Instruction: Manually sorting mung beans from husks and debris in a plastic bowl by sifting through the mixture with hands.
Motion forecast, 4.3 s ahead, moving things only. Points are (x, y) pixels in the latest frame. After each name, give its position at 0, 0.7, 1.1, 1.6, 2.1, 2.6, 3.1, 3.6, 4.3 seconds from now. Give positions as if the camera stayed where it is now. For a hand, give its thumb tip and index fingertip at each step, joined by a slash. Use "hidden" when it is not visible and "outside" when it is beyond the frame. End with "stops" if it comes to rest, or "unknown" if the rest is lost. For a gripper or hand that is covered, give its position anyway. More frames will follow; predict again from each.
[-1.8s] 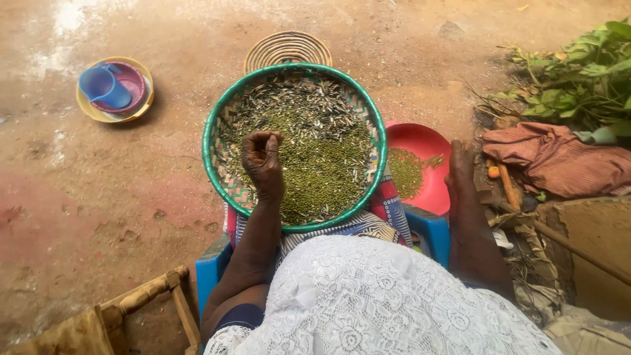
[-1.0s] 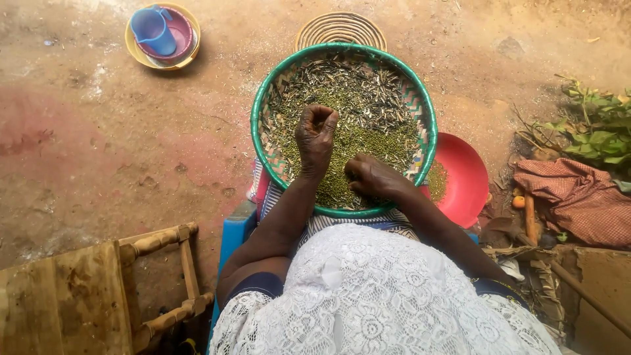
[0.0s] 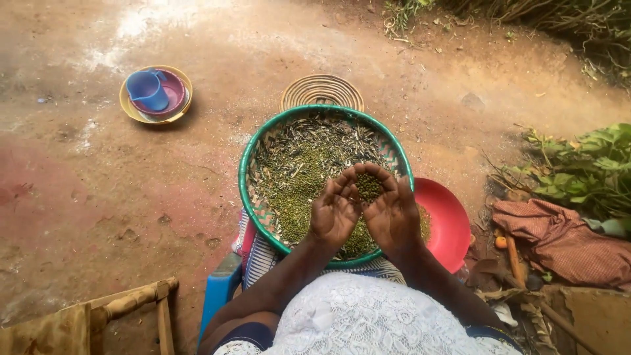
handful of green mung beans: (368, 186) (334, 196) (346, 202) (360, 192) (338, 198) stops
left hand: (328, 181)/(349, 170) (304, 179)/(333, 156) (319, 201)/(349, 164) (316, 179)/(342, 162) (319, 180)/(346, 159) stops
right hand: (411, 177)/(368, 164) (377, 184)/(357, 172) (362, 186)/(341, 177) (393, 186)/(360, 165) (354, 196)/(351, 181) (344, 200)/(342, 198) (348, 201)/(348, 201) (373, 197)/(367, 192) (357, 202)/(355, 201)

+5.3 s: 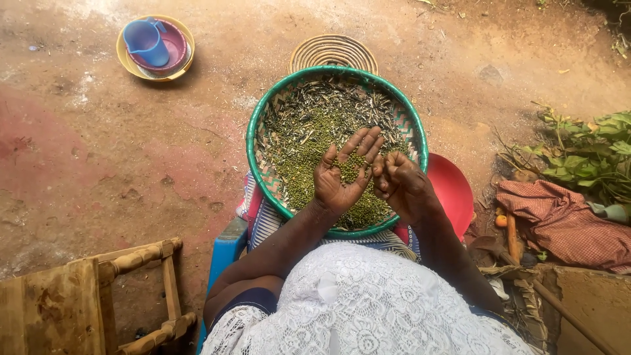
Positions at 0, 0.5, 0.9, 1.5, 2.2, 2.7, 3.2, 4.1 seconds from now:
left hand: (332, 145)/(364, 126) (336, 147)/(369, 131) (339, 148)/(372, 134) (337, 145)/(369, 133) (336, 144)/(369, 129) (337, 147)/(367, 127) (352, 151)/(372, 128) (322, 141)/(380, 133)
right hand: (390, 167)/(389, 164) (362, 176)/(356, 167) (364, 175)/(362, 173) (359, 180)/(357, 177) (363, 179)/(361, 181) (388, 171)/(382, 169) (354, 183)/(348, 178) (365, 165)/(357, 161)

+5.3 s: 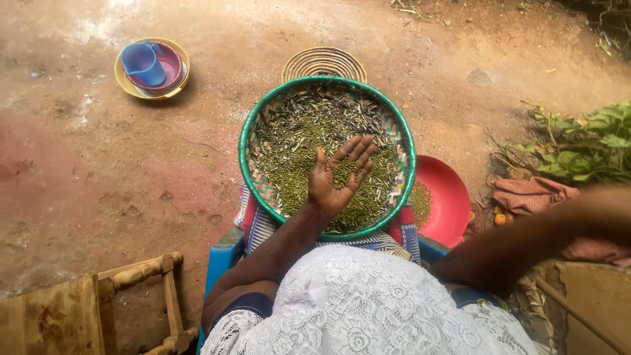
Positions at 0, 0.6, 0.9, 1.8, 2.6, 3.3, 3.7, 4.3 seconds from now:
handful of green mung beans: hidden hidden hidden hidden hidden hidden (375, 173) (358, 163)
left hand: (311, 147)/(357, 135) (308, 149)/(343, 132) (403, 197)/(406, 165) (355, 160)/(357, 145) (300, 145)/(308, 134) (304, 139)/(314, 130) (322, 147)/(335, 137) (325, 154)/(349, 136)
right hand: (601, 135)/(611, 110) (372, 163)/(351, 154) (369, 162)/(359, 161) (499, 176)/(499, 173) (371, 195)/(370, 193) (345, 208)/(344, 203) (381, 158)/(372, 157) (420, 158)/(376, 129)

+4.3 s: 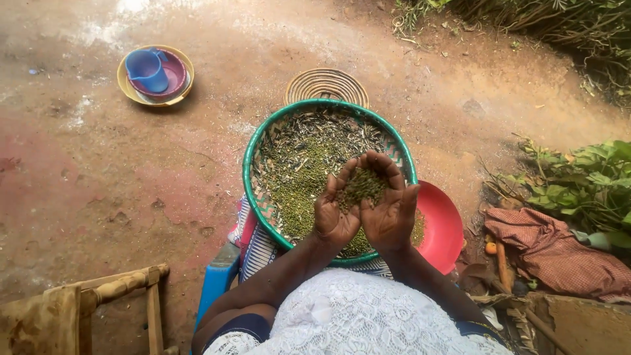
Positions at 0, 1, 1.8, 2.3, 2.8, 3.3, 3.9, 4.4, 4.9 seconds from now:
handful of green mung beans: (361, 187) (350, 199) (369, 189) (345, 196) (343, 195) (343, 196) (341, 194) (344, 197) (341, 204)
left hand: (327, 176)/(352, 160) (327, 188)/(341, 158) (325, 176)/(353, 160) (325, 173)/(356, 155) (324, 174)/(355, 155) (323, 174)/(355, 156) (321, 172)/(353, 156) (336, 175)/(359, 159) (331, 172)/(364, 162)
right hand: (422, 188)/(380, 156) (373, 186)/(353, 172) (415, 182)/(379, 152) (369, 188)/(368, 173) (351, 203)/(351, 197) (357, 198)/(360, 203) (351, 202)/(347, 198) (368, 200)/(365, 190) (341, 195)/(336, 191)

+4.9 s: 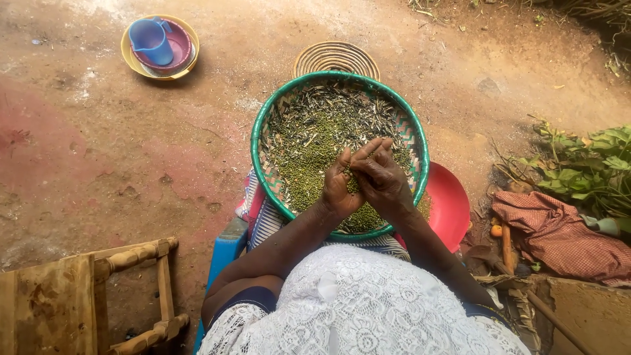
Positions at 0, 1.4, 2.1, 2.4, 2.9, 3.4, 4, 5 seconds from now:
left hand: (344, 146)/(378, 136) (342, 150)/(378, 138) (333, 145)/(367, 129) (333, 145)/(368, 129) (341, 148)/(375, 135) stops
right hand: (354, 169)/(350, 164) (374, 165)/(373, 162) (360, 201)/(350, 180) (358, 201)/(348, 179) (368, 186)/(361, 178) (369, 180)/(367, 176) (380, 178)/(365, 172) (357, 182)/(357, 181)

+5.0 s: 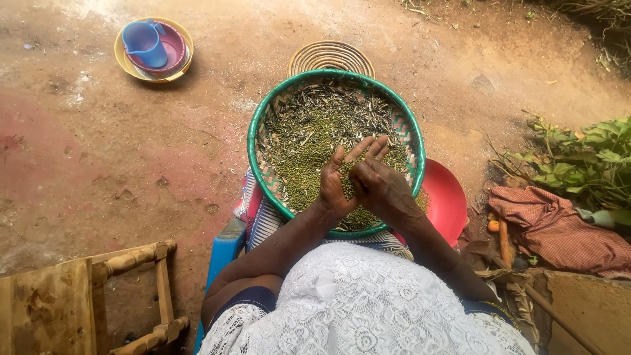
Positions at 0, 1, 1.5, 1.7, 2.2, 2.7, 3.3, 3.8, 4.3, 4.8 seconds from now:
right hand: (353, 179)/(353, 178) (352, 179)/(355, 178) (352, 178)/(356, 179) (353, 180)/(357, 179) (368, 174)/(369, 172) (367, 174)/(365, 175) (353, 183)/(348, 178) (405, 167)/(401, 150) (365, 170)/(367, 165) (367, 170)/(367, 168)

